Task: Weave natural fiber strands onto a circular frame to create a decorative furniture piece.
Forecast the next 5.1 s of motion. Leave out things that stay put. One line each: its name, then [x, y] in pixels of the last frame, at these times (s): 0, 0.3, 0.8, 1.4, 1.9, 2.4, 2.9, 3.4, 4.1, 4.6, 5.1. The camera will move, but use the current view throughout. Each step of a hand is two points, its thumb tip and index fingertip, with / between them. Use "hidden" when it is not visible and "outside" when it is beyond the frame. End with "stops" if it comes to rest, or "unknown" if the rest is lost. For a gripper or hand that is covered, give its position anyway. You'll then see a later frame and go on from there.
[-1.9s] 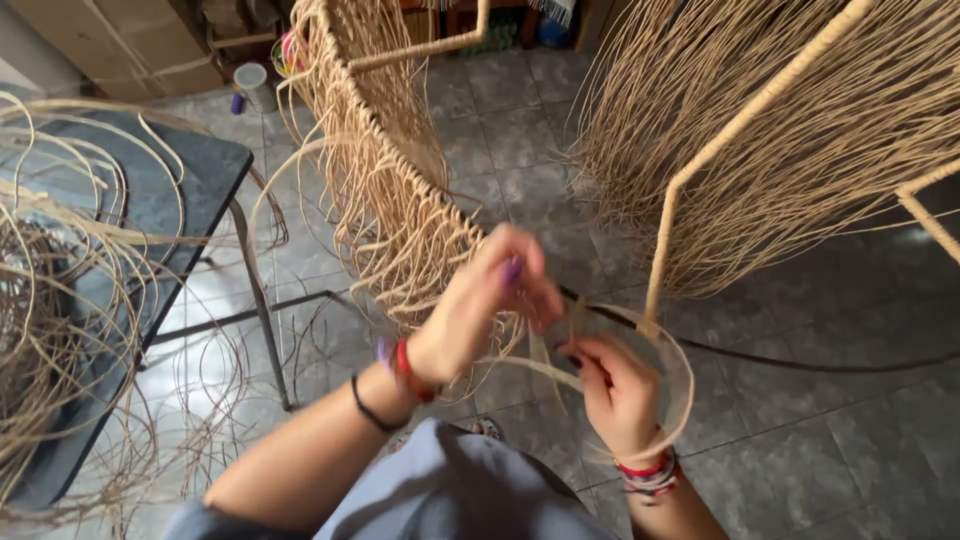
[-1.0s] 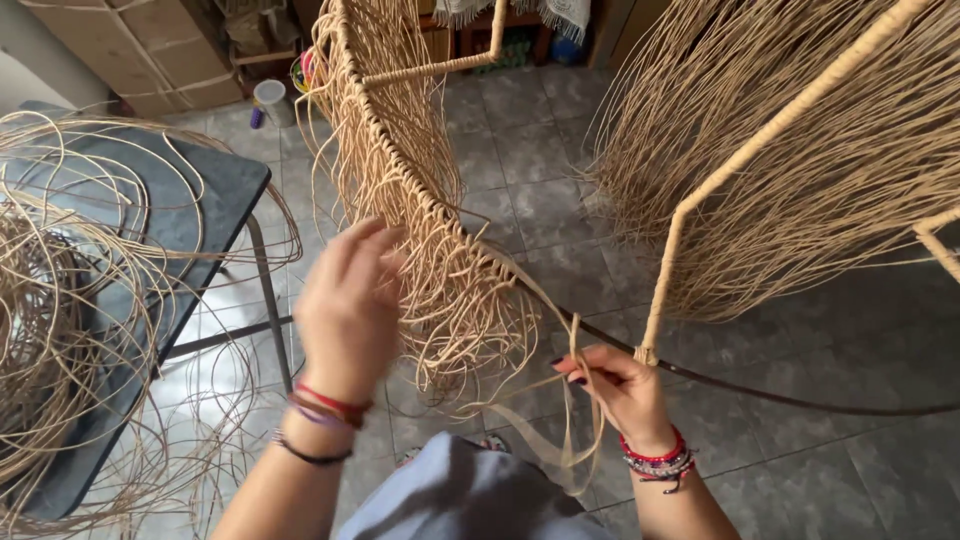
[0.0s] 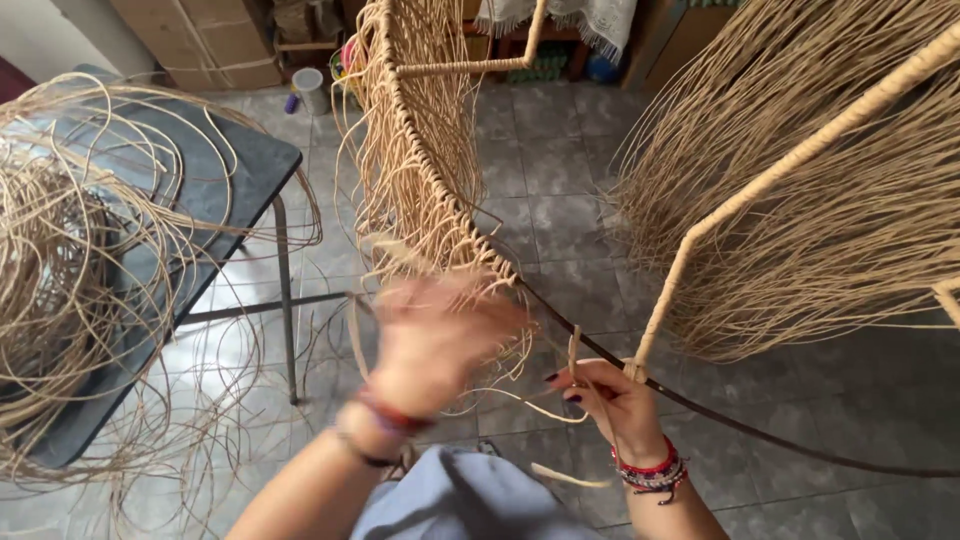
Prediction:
tan fiber strand: [573, 353] [572, 344] [560, 343] [541, 324] [543, 306] [526, 326] [481, 327] [497, 281] hidden hidden hidden
left hand: [474, 330]/[512, 327] [498, 361]/[512, 350] [498, 335]/[542, 291] [542, 286]/[543, 282] [557, 231]/[552, 238] [464, 344]/[473, 379] [436, 344]/[427, 382] [449, 340]/[497, 303] [159, 334]/[185, 310] [22, 286]/outside [54, 216]/[107, 206]
right hand: [574, 391]/[565, 376] [564, 381]/[560, 375] [544, 374]/[538, 366] [537, 353]/[550, 347] [533, 372]/[537, 372] [494, 403]/[498, 377] [511, 321]/[525, 331] [541, 311]/[553, 311] [199, 344]/[182, 322] [90, 248]/[69, 224] [84, 163]/[69, 160]

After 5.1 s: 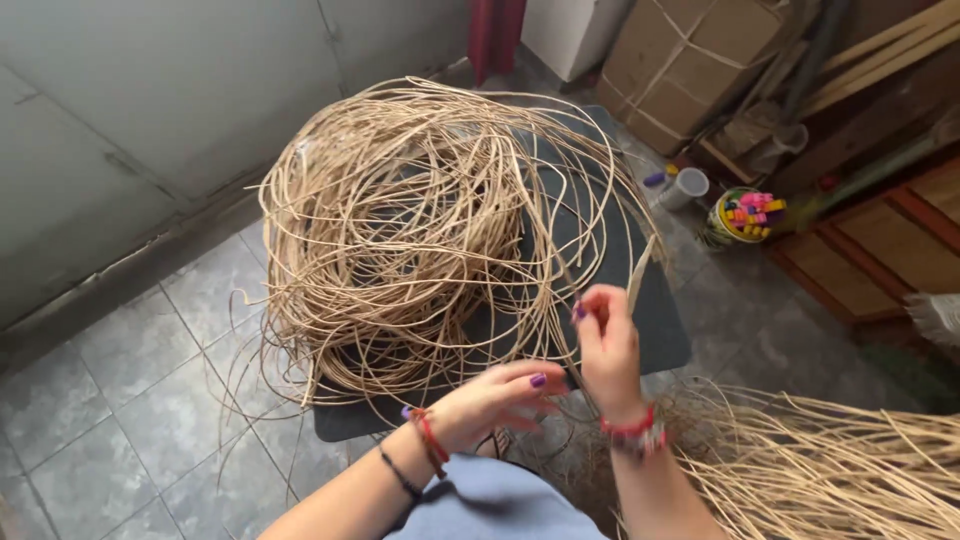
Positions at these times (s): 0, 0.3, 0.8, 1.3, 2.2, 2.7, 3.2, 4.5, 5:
tan fiber strand: [636, 278] [664, 314] [573, 370] [536, 428] outside outside outside outside outside
left hand: [541, 379]/[568, 375] [586, 354]/[598, 334] [523, 296]/[533, 298] [538, 448]/[551, 444] [512, 485]/[514, 514] outside outside outside outside
right hand: [585, 314]/[579, 304] [598, 382]/[594, 369] [619, 445]/[615, 422] [567, 475]/[549, 482] outside outside outside outside outside

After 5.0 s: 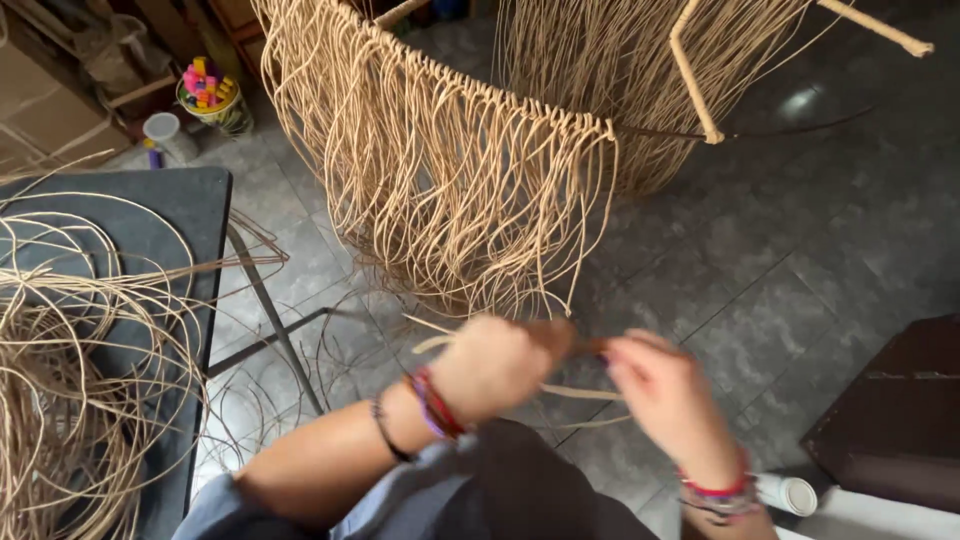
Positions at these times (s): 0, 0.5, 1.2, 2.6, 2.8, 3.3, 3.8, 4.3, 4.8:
tan fiber strand: [588, 347] [582, 354] [565, 310] [630, 244] [638, 230] [726, 186] [656, 142] [671, 190] [669, 150]
left hand: [546, 343]/[550, 341] [564, 386]/[578, 329] [464, 313]/[476, 306] [604, 256]/[616, 240] [607, 235]/[604, 247] [700, 228]/[707, 202] [641, 190]/[637, 211] [686, 149]/[678, 159] [653, 162]/[655, 168]
right hand: [616, 360]/[595, 357] [591, 367]/[582, 366] [631, 344]/[627, 345] [663, 254]/[658, 258] [682, 236]/[678, 242] [753, 103]/[730, 91] [681, 171]/[685, 120] [671, 205]/[672, 208] [672, 202]/[655, 208]

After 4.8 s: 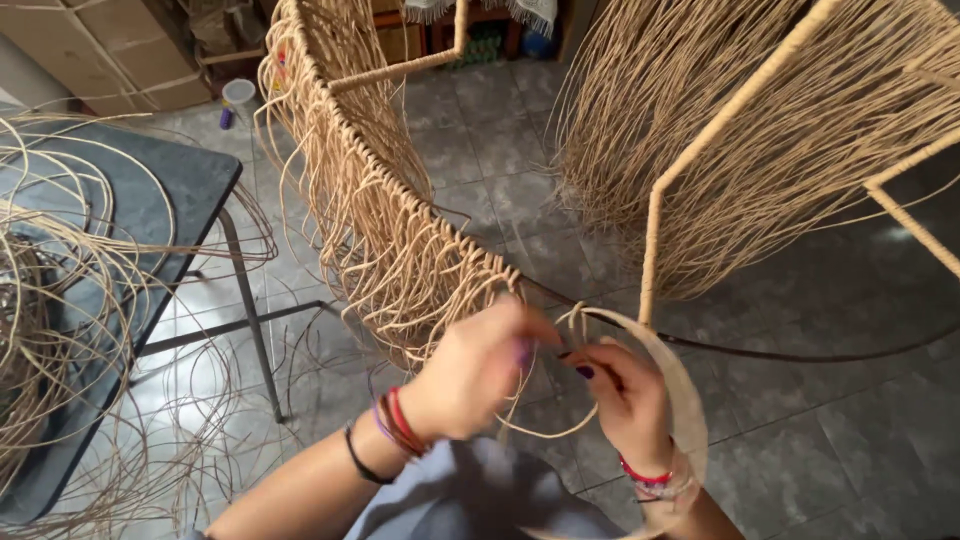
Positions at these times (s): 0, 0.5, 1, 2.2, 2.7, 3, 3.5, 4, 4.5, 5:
tan fiber strand: [585, 315] [563, 317] [558, 313] [518, 357] [515, 303] [508, 278] [499, 283] [445, 281] [412, 248] hidden
left hand: [517, 345]/[540, 340] [441, 297]/[469, 273] [467, 297]/[477, 248] [519, 350]/[551, 306] [522, 245]/[506, 249] [505, 201]/[497, 218] [461, 226]/[467, 223] [398, 305]/[407, 341] [374, 262]/[400, 276] [366, 329]/[399, 304]
right hand: [594, 362]/[573, 362] [571, 347]/[558, 350] [557, 349]/[551, 341] [538, 336]/[521, 347] [516, 349]/[525, 343] [508, 335]/[496, 332] [505, 328]/[489, 325] [477, 285]/[479, 263] [471, 267]/[475, 270] [377, 325]/[364, 301]

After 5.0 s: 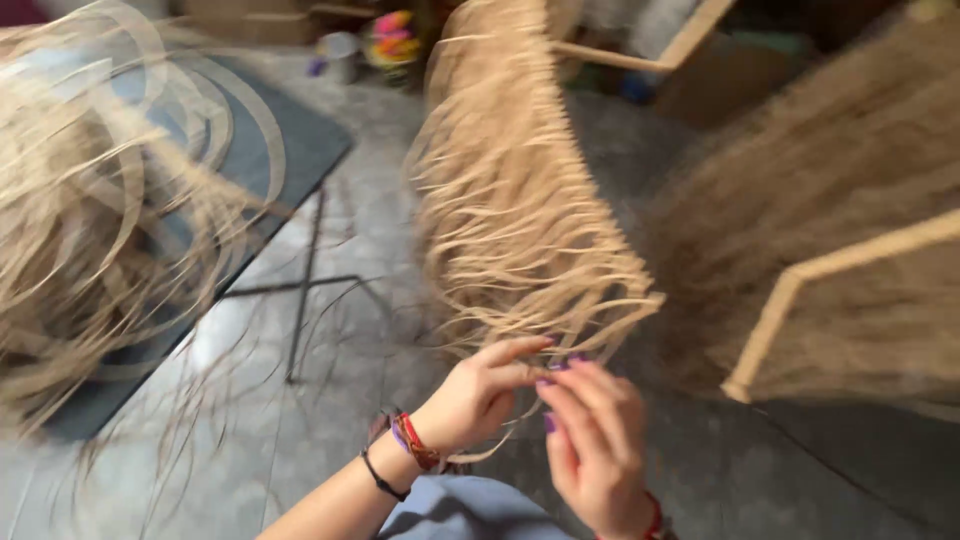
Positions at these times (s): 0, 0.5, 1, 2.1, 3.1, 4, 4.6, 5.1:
tan fiber strand: hidden hidden hidden [141, 180] [192, 175] [239, 236] [225, 285] [381, 377]
left hand: [500, 388]/[549, 379] [185, 329]/[206, 312] outside/[25, 269] [200, 241]/[219, 198] [236, 296]/[256, 297] [172, 210]/[201, 220] [244, 308]/[248, 342] [395, 460]/[383, 487]
right hand: [561, 421]/[547, 387] [257, 359]/[228, 332] [56, 213]/[46, 209] [208, 200]/[203, 224] [243, 209]/[228, 217] [302, 298]/[290, 316] [306, 370]/[307, 352] [445, 477]/[433, 469]

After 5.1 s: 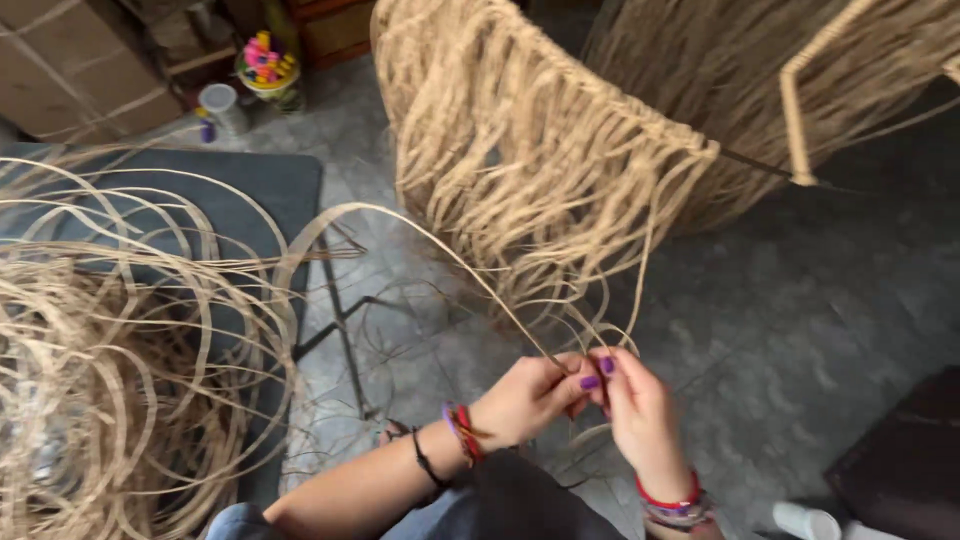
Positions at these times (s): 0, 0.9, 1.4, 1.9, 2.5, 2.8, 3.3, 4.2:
tan fiber strand: [518, 322] [691, 345] [675, 324] [693, 337] [704, 350] [711, 354] [701, 313] [643, 318]
left hand: [584, 366]/[586, 393] [652, 296]/[673, 322] [637, 264]/[654, 287] [701, 320]/[693, 349] [580, 306]/[611, 305] [567, 303]/[573, 295] [559, 265]/[561, 271] [542, 294]/[536, 297]
right hand: [614, 367]/[598, 370] [741, 375]/[714, 377] [723, 364]/[694, 368] [701, 361]/[676, 359] [798, 417]/[773, 409] [797, 423]/[785, 417] [819, 386]/[804, 385] [718, 364]/[720, 382]

